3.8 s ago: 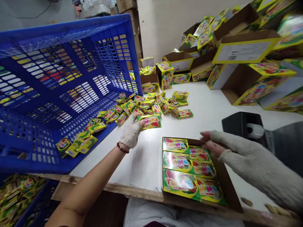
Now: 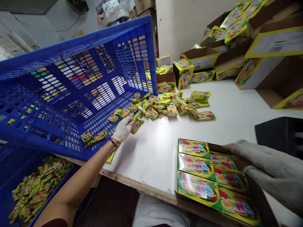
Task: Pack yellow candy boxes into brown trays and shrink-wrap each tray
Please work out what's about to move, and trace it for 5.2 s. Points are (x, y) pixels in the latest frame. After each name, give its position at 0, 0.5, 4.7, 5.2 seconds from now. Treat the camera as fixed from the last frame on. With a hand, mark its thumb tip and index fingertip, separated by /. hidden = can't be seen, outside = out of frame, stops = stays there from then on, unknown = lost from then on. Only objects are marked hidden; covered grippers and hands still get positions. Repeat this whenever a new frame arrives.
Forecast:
yellow candy box: (136, 125) (242, 161) hidden hidden
left hand: (133, 123)/(135, 122) (184, 140)/(184, 129) (141, 130)/(141, 124) (160, 140)/(158, 125)
right hand: (234, 158)/(215, 149) (257, 154)/(252, 154) unknown

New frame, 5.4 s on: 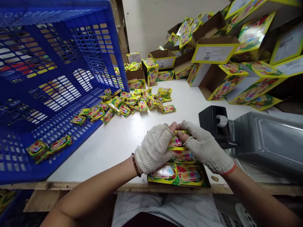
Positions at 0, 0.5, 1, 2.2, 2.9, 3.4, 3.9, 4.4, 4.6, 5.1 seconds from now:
yellow candy box: hidden hidden hidden (159, 123) (196, 146) (189, 162) (185, 174) (189, 174) stops
yellow candy box: hidden hidden hidden hidden hidden hidden (153, 122) (181, 153) stops
yellow candy box: hidden hidden hidden hidden hidden hidden (111, 124) (111, 124) (112, 122) (119, 121)
left hand: (172, 148)/(173, 121) (146, 130)/(144, 121) (144, 112)/(145, 106) (152, 125)/(152, 125) (180, 152)/(190, 150) (113, 115)/(111, 110) (147, 122)/(144, 116) (151, 131)/(151, 124) (115, 128)/(113, 122) (120, 125)/(116, 120)
right hand: (180, 130)/(177, 130) (181, 137)/(180, 135) (187, 153)/(175, 141) (186, 153)/(177, 143) (210, 131)/(191, 124) unknown

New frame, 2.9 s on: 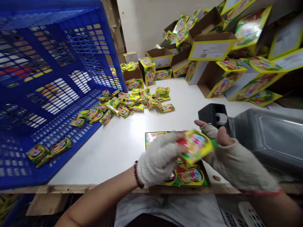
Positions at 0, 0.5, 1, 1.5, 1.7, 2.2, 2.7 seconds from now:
yellow candy box: (196, 146) (190, 163) (186, 175) (191, 175) stops
yellow candy box: hidden hidden (152, 123) (182, 153) (182, 151) (183, 153) (188, 154)
yellow candy box: hidden hidden (110, 126) (110, 126) (112, 124) (118, 123) (193, 135)
left hand: (179, 153)/(189, 151) (113, 117)/(110, 112) (146, 123)/(143, 117) (150, 132)/(150, 125) (115, 129)/(113, 123) (119, 127)/(116, 122) (173, 141)/(184, 127)

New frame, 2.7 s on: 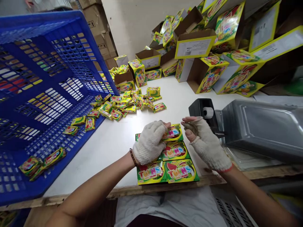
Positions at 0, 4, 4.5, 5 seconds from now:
left hand: (161, 140)/(169, 125) (171, 165)/(167, 143) stops

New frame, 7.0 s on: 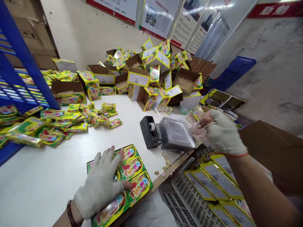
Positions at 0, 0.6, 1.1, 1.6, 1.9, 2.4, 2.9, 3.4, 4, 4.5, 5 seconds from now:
clear plastic tray cover: (182, 121) (119, 170) (123, 176) (122, 180) stops
strip of clear tape: hidden hidden hidden hidden hidden hidden (158, 135) (162, 147) (143, 159) (141, 163) hidden
left hand: (129, 174)/(121, 149) (79, 149)/(79, 143) (89, 161)/(90, 167) (131, 167)/(129, 156) (138, 168)/(138, 153) (144, 180)/(139, 155) stops
right hand: (200, 117)/(203, 123) (133, 139)/(138, 137) (127, 145)/(130, 149) (127, 147)/(127, 150) (143, 170)/(136, 156) (161, 158)/(157, 155) (158, 136)/(158, 140) (161, 151)/(162, 154) (143, 165)/(151, 160) (138, 165)/(136, 165) (143, 188)/(138, 166)

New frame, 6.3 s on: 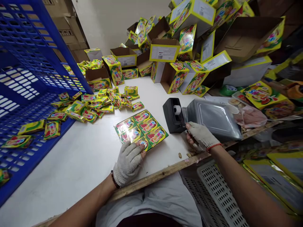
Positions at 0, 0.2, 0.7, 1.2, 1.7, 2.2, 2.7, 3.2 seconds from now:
yellow candy box: (156, 135) (156, 135) (156, 134) (156, 135) (156, 135) (156, 135) (152, 122) (149, 120)
yellow candy box: (149, 125) (149, 125) (149, 125) (148, 125) (148, 125) (149, 125) (141, 119) (138, 121)
yellow candy box: (143, 117) (143, 116) (143, 116) (142, 116) (141, 116) (141, 116) (130, 116) (127, 124)
strip of clear tape: (185, 124) (184, 120) (189, 138) (165, 150) (150, 152) (151, 149) hidden hidden
left hand: (140, 155)/(146, 154) (140, 155)/(146, 154) (140, 157)/(146, 154) (136, 158)/(141, 158) (141, 158)/(147, 150) (146, 149)/(146, 150) (121, 134)/(122, 133) unknown
right hand: (184, 124)/(184, 125) (183, 122)/(186, 127) (188, 133)/(189, 138) (164, 148)/(168, 153) (147, 153)/(155, 160) (155, 142)/(156, 149) (148, 138)/(148, 129) (141, 154)/(131, 148)

